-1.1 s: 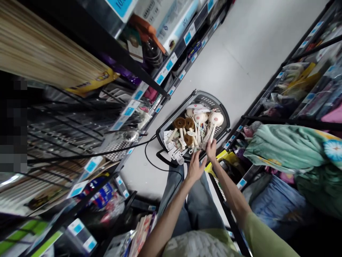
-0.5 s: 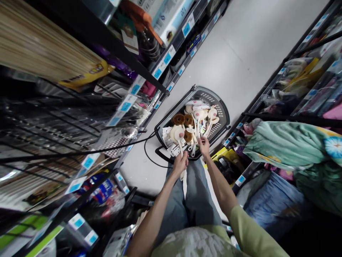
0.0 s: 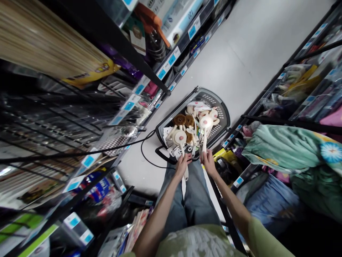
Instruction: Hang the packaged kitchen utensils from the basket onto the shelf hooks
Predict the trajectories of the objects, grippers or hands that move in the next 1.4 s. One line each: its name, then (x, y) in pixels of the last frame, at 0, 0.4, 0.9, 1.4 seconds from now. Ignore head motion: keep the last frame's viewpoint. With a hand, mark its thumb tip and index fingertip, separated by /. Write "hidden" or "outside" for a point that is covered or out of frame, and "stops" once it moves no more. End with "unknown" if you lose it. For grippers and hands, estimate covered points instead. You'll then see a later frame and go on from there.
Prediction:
cream scrub brush with pink center: (206, 131) (171, 139) hidden hidden
cream scrub brush with pink center: (213, 117) (213, 117) (215, 123) (193, 146)
right hand: (203, 151)/(201, 152) (198, 152)/(200, 152) (212, 138)/(211, 140) (189, 171)/(189, 174)

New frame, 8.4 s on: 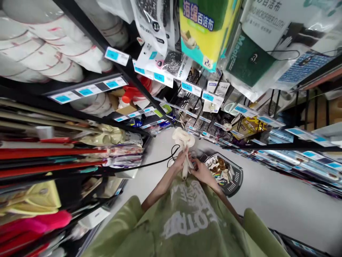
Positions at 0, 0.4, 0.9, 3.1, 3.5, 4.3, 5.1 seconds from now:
bunch of cream long-handled scrub brushes: (184, 146) (184, 146) (183, 148) (182, 148) (182, 142) (170, 142) hidden
cream scrub brush with pink center: hidden (192, 154) (230, 147) (231, 132) hidden hidden hidden
cream scrub brush with pink center: hidden hidden hidden hidden hidden (183, 145) (218, 156)
right hand: (190, 170)/(189, 163) (197, 165)/(197, 164) (238, 155)/(235, 153) (224, 126)/(226, 124) (190, 162)/(191, 158) (192, 160)/(190, 155) (231, 142)/(226, 144)

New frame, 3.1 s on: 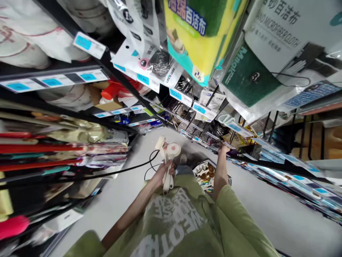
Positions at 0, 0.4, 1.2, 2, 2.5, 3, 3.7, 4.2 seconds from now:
bunch of cream long-handled scrub brushes: (169, 157) (168, 151) (155, 149) hidden hidden (160, 152) stops
cream scrub brush with pink center: hidden hidden (170, 155) (208, 168) (215, 152) (218, 151) (229, 142) hidden
left hand: (175, 160)/(172, 162) (176, 153)/(174, 156) (171, 153)/(173, 157) unknown
right hand: (218, 136)/(220, 134) (175, 176)/(177, 170) (177, 174)/(175, 168) (223, 155)/(218, 155) (227, 146)/(223, 146) (227, 146)/(229, 146) (231, 138)/(230, 140) (234, 139)/(233, 138)

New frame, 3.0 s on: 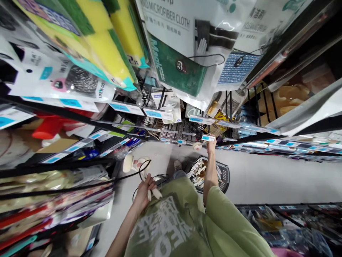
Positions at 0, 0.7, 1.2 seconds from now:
cream scrub brush with pink center: (201, 144) (208, 133) hidden
right hand: (208, 137)/(210, 136) (208, 128)/(209, 130) (212, 128)/(210, 128)

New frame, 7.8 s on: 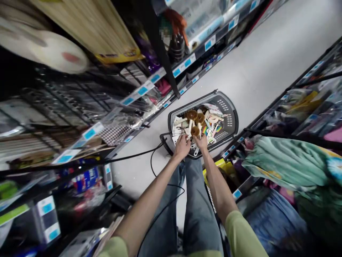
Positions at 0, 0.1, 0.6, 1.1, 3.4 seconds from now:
brown bristle pot brush with cream handle: (191, 119) (191, 119) (190, 118) (185, 129) (185, 184)
brown bristle pot brush with cream handle: (199, 121) (199, 121) (200, 122) (204, 126) hidden
left hand: (189, 140)/(190, 136) (191, 131)/(191, 128) (188, 126)/(186, 124) (188, 133)/(187, 136) (180, 189)/(184, 190)
right hand: (194, 136)/(200, 134) (192, 137)/(199, 134) (192, 139)/(198, 135) (202, 142)/(205, 143) (204, 135)/(203, 137)

